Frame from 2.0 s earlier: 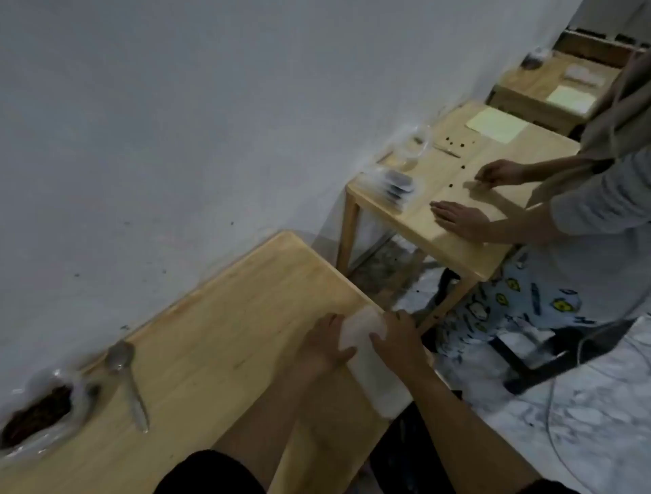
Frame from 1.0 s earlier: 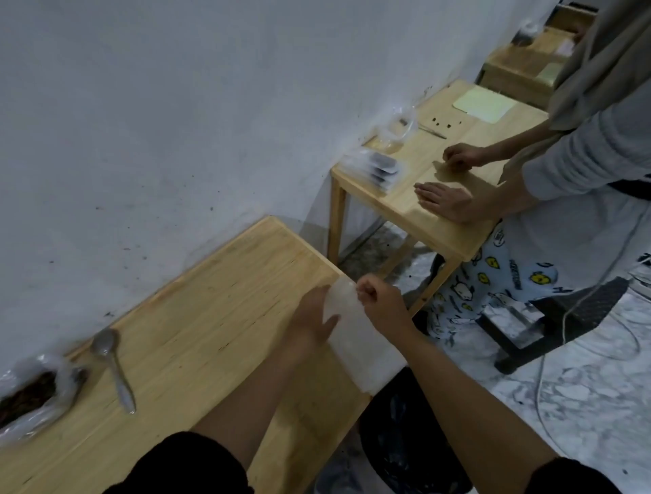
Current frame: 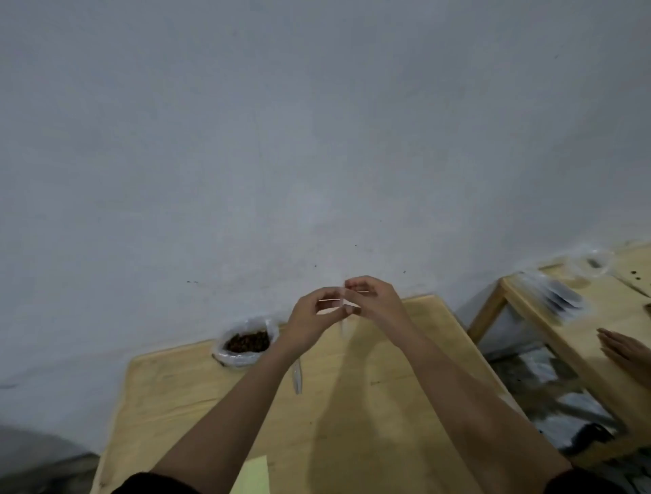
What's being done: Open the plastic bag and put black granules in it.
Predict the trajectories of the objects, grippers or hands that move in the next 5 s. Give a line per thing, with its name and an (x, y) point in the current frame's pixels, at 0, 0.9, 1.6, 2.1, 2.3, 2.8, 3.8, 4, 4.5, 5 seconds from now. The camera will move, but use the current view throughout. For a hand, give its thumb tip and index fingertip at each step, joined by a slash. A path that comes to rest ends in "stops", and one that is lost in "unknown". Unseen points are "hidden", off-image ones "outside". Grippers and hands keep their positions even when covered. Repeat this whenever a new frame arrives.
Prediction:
clear zip plastic bag: (343, 311) (314, 311) (301, 321) (315, 326) (305, 316) (324, 311) (331, 311) (311, 321) (200, 343) (180, 357)
metal spoon: (296, 371) (296, 371) (296, 371) (296, 371) (296, 371) (296, 371) (296, 371) (296, 371) (296, 371) (294, 348)
left hand: (351, 308)/(346, 295) (312, 300)/(316, 290) (287, 306)/(292, 298) (306, 311)/(304, 292) (329, 351)/(300, 268) (349, 338)/(312, 263) (358, 326)/(331, 280) (338, 334)/(306, 292) (225, 349)/(191, 319) (201, 364)/(173, 332)
right hand: (339, 290)/(343, 287) (311, 285)/(311, 284) (302, 308)/(297, 303) (314, 302)/(311, 300) (316, 293)/(308, 292) (331, 286)/(321, 289) (335, 314)/(331, 297) (322, 317)/(320, 304) (294, 357)/(294, 353) (300, 364)/(299, 364)

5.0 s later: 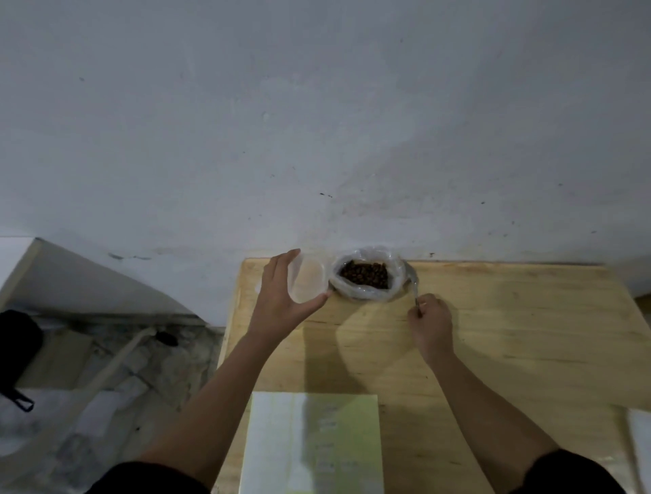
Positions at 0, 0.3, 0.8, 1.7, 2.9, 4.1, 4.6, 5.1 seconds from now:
clear zip plastic bag: (305, 280) (320, 275) (328, 279) (321, 283) (307, 291) (354, 288) (305, 292) (315, 288)
metal spoon: (414, 291) (440, 295) (445, 275) (408, 276) (392, 283) (448, 284) (391, 281) (405, 274)
left hand: (328, 293)/(299, 250) (345, 292)/(317, 243) (348, 297)/(324, 248) (338, 299)/(318, 248) (325, 307)/(302, 252) (368, 309)/(352, 250) (321, 309)/(299, 254) (329, 303)/(309, 248)
right hand: (418, 311)/(417, 310) (454, 315)/(448, 310) (480, 275)/(468, 278) (448, 271)/(436, 276) (410, 275)/(398, 277) (489, 275)/(472, 280) (409, 272)/(398, 275) (440, 269)/(427, 273)

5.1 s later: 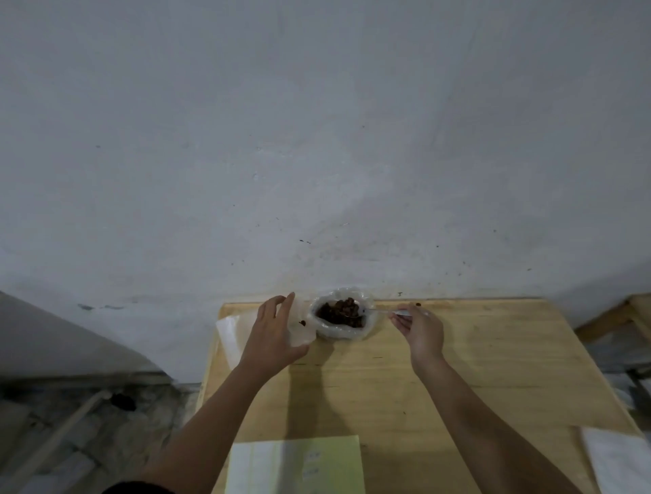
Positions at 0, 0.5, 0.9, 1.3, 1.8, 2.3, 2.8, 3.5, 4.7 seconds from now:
clear zip plastic bag: (296, 328) (329, 321) (295, 325) (293, 330) (347, 324) (360, 327) (367, 324) (381, 329) (460, 350)
metal spoon: (378, 311) (392, 302) (365, 320) (363, 330) hidden hidden hidden hidden hidden
left hand: (310, 342)/(290, 289) (339, 339)/(323, 287) (312, 341)/(286, 289) (313, 349)/(285, 296) (373, 348)/(342, 288) (346, 277)/(335, 270) (365, 273)/(360, 260) (371, 277)/(369, 268) (441, 295)/(441, 281)
right hand: (409, 305)/(398, 309) (424, 295)/(412, 297) (376, 319)/(369, 320) (381, 335)/(377, 331) (357, 334)/(351, 329) (387, 285)/(390, 277) (385, 281)/(390, 271) (405, 287)/(408, 277) (478, 298)/(485, 291)

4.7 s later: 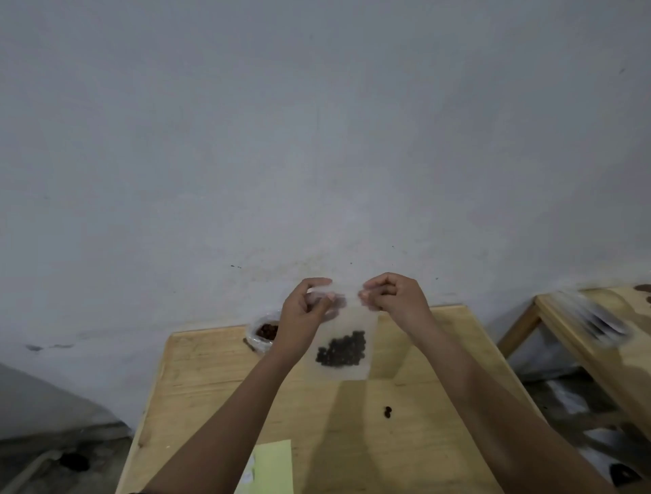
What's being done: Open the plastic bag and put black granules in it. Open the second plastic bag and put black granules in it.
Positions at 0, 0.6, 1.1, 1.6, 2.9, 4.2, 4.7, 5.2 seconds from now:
clear zip plastic bag: (344, 337) (357, 424) (345, 461) (346, 466) stops
clear zip plastic bag: hidden hidden hidden hidden (504, 417) (386, 334) (409, 346) (399, 347)
left hand: (330, 296)/(331, 285) (339, 399)/(323, 375) (331, 442)/(309, 412) (413, 400)/(396, 374) (475, 397)/(457, 373) (397, 332)/(384, 309) (410, 337)/(406, 319) (387, 335)/(386, 320)
right hand: (360, 296)/(364, 290) (366, 408)/(379, 378) (352, 444)/(355, 408) (445, 409)/(440, 393) (529, 406)/(527, 394) (384, 308)/(381, 306) (406, 326)/(407, 324) (417, 333)/(404, 330)

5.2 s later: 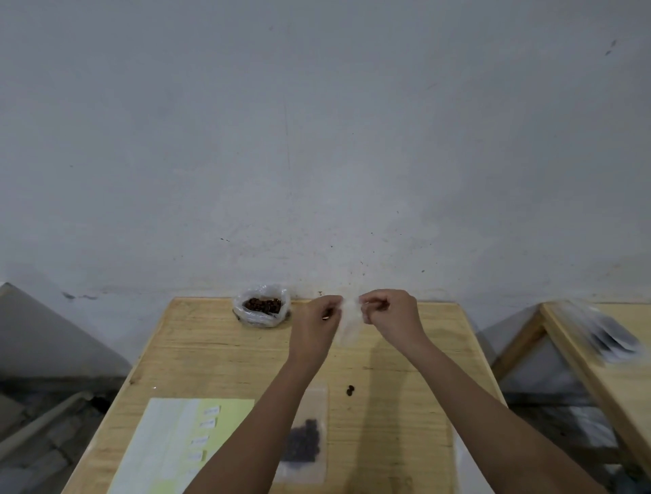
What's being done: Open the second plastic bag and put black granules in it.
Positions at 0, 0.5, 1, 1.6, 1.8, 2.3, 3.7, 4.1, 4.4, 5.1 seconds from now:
clear zip plastic bag: (349, 321) (351, 320) (326, 303) (242, 293) (200, 296) (192, 303) (229, 309) (217, 318) (223, 321) (230, 326)
metal spoon: hidden hidden hidden hidden (262, 308) (265, 298) (273, 288) (268, 307) (275, 300) (274, 296)
left hand: (338, 307)/(340, 294) (378, 356)/(345, 282) (353, 326)/(322, 268) (258, 311)/(242, 266) (218, 309)/(203, 271) (203, 313)/(198, 280) (237, 322)/(237, 288) (226, 330)/(224, 295) (231, 337)/(229, 297) (238, 338)/(238, 302)
right hand: (370, 310)/(356, 305) (359, 296)/(352, 294) (342, 286)/(342, 283) (264, 285)/(262, 284) (274, 298)/(283, 293) (278, 296)/(272, 301) (286, 287)/(282, 287) (288, 306)/(279, 307) (303, 299)/(293, 300) (289, 297)/(287, 297)

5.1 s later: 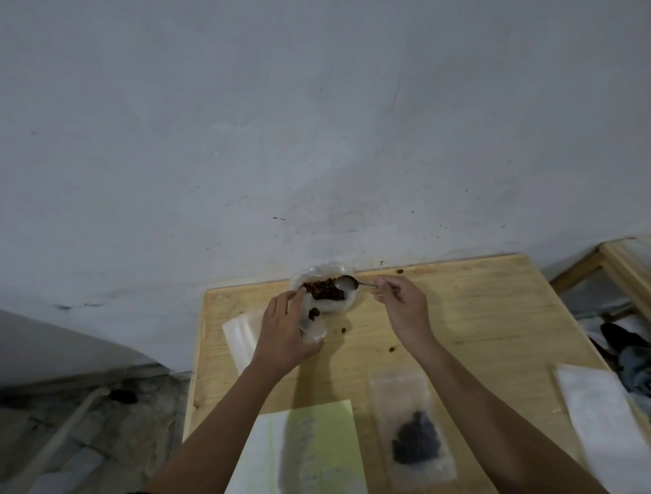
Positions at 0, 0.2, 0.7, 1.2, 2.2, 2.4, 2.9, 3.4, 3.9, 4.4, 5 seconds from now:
clear zip plastic bag: (306, 324) (289, 327) (279, 324) (314, 317) (296, 306) (317, 304) (346, 322) (345, 311) (346, 313) (363, 332) (401, 347)
metal spoon: (367, 285) (352, 292) (349, 289) (371, 292) (349, 304) hidden hidden hidden hidden hidden hidden
left hand: (322, 338)/(305, 291) (306, 342)/(287, 297) (296, 342)/(274, 299) (331, 331)/(313, 288) (327, 321)/(286, 271) (345, 325)/(310, 270) (319, 279)/(314, 263) (333, 267)/(326, 256) (341, 270)/(333, 257) (347, 290)/(350, 273) (381, 335)/(366, 294)
right hand: (379, 281)/(372, 280) (356, 285)/(349, 293) (375, 283)/(367, 287) (398, 280)/(387, 284) (381, 287)/(376, 283) (329, 310)/(321, 304) (366, 264)/(363, 265) (359, 265)/(369, 258) (351, 266)/(363, 260) (388, 292)/(392, 287) (424, 294)/(438, 281)

